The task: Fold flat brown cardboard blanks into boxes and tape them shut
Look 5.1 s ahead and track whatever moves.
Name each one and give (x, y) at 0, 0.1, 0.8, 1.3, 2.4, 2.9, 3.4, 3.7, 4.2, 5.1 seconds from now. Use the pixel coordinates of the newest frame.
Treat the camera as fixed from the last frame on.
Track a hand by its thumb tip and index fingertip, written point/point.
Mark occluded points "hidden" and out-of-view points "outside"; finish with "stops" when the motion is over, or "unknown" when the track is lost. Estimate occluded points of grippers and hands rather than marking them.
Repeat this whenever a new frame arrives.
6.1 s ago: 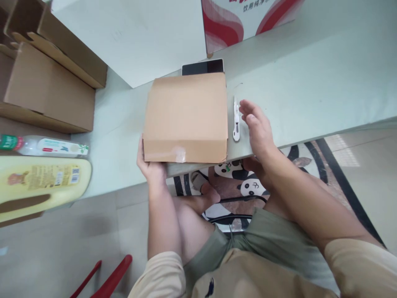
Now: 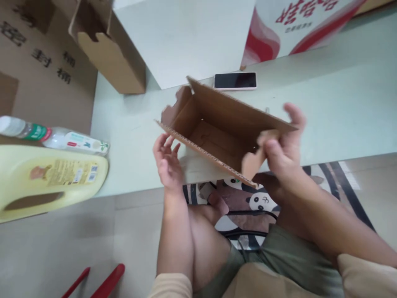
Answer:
brown cardboard box: (222, 132) (212, 135) (194, 152) (205, 153) (205, 155) (180, 140) (168, 109) (188, 116) (202, 126) (184, 148)
white utility knife: (267, 111) (267, 111) (267, 111) (267, 111) (267, 111) (267, 111) (267, 111) (267, 111) (267, 111) (252, 132)
left hand: (161, 159)/(162, 136) (165, 158)/(162, 134) (161, 169)/(178, 170) (171, 160)/(169, 154) (174, 156)/(180, 142) unknown
right hand: (265, 141)/(267, 107) (263, 138)/(262, 117) (270, 135)/(254, 126) (277, 144)/(254, 141) (273, 148)/(248, 144) (255, 151)/(230, 137) (252, 172)/(232, 136) (256, 175)/(232, 139) (264, 155)/(243, 138) (261, 141)/(255, 135)

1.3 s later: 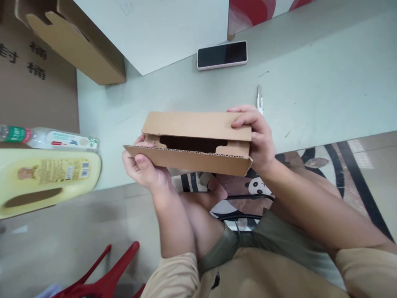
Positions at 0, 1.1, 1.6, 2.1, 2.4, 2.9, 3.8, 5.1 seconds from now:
brown cardboard box: (195, 143) (196, 145) (168, 130) (151, 98) (174, 104) (191, 114) (174, 139) (200, 137)
white utility knife: (260, 99) (260, 99) (260, 99) (260, 99) (260, 99) (260, 99) (240, 117) (287, 124)
left hand: (138, 157)/(142, 149) (148, 151)/(153, 135) unknown
right hand: (251, 132)/(231, 130) (247, 137)/(224, 133) (232, 141)/(210, 125) (225, 165)/(206, 125) (226, 168)/(204, 129) (235, 146)/(219, 126) (249, 127)/(243, 121) (253, 112)/(254, 107)

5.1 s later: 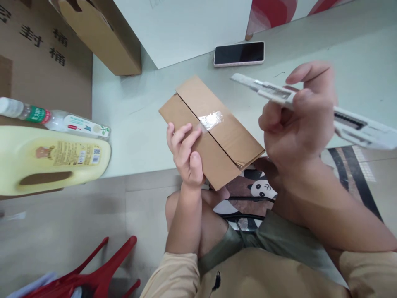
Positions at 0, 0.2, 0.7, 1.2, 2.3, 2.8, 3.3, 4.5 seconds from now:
brown cardboard box: (210, 132) (207, 132) (207, 130) (207, 129) (207, 131) (206, 132) hidden (201, 103)
white utility knife: (316, 112) (300, 146) (265, 159) (260, 162) (286, 163) (317, 132) (250, 123) (256, 97)
left hand: (194, 154)/(201, 131) (193, 154)/(200, 131) (195, 155)/(201, 131) (194, 153)/(204, 131) (191, 154)/(201, 131) (182, 156)/(192, 133) unknown
right hand: (285, 97)/(286, 92) (241, 129)/(250, 135) (228, 140)/(233, 147) (228, 144)/(239, 153) (236, 146)/(244, 154) (303, 114)/(271, 116) (250, 126)/(245, 112) (226, 133)/(237, 106)

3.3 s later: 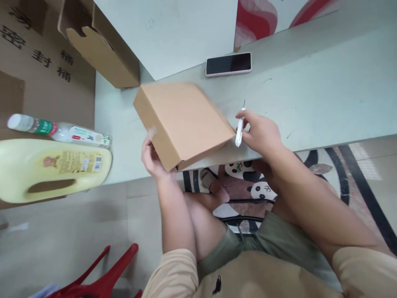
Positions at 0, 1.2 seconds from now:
white utility knife: (240, 127) (244, 104)
right hand: (241, 130)/(236, 117) (218, 137)/(228, 112)

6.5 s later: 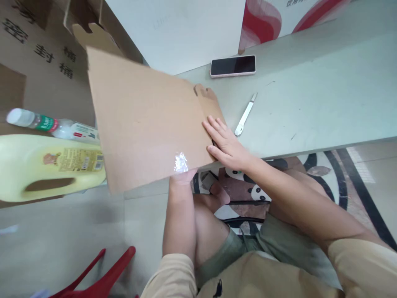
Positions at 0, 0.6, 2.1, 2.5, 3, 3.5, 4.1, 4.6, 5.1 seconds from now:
brown cardboard box: (155, 120) (212, 112) (364, 121) (371, 110) outside outside outside hidden hidden
brown cardboard box: (99, 31) (99, 31) (99, 31) (99, 31) (99, 31) (99, 31) (99, 31) (117, 70) (139, 84)
left hand: (169, 144)/(193, 132) (168, 137)/(162, 132) (171, 138)/(173, 138) (175, 136)/(178, 137) (186, 123)/(187, 126) (193, 123)/(194, 127) (155, 137)/(155, 155) (141, 128)/(155, 151) (124, 145)/(138, 161)
right hand: (207, 148)/(202, 120) (249, 113)/(245, 113) outside (377, 146)/(387, 158) outside (354, 60)/(342, 87) (223, 82)/(227, 101) (113, 36)/(126, 50) unknown

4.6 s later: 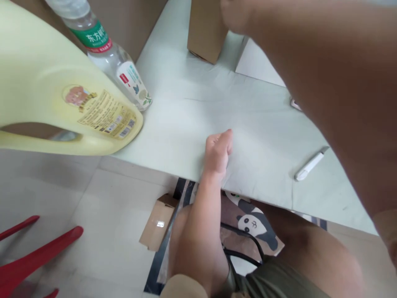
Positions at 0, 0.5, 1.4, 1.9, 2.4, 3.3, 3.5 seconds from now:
brown cardboard box: (208, 29) (233, 64) (296, 154) (293, 167) (292, 165) (299, 162) (299, 164)
left hand: (233, 121)/(216, 151) (208, 133)/(203, 157) (282, 176)/(268, 159) (292, 197)/(270, 171) (292, 198)/(265, 167) (283, 195)/(261, 162) (290, 199)/(259, 158)

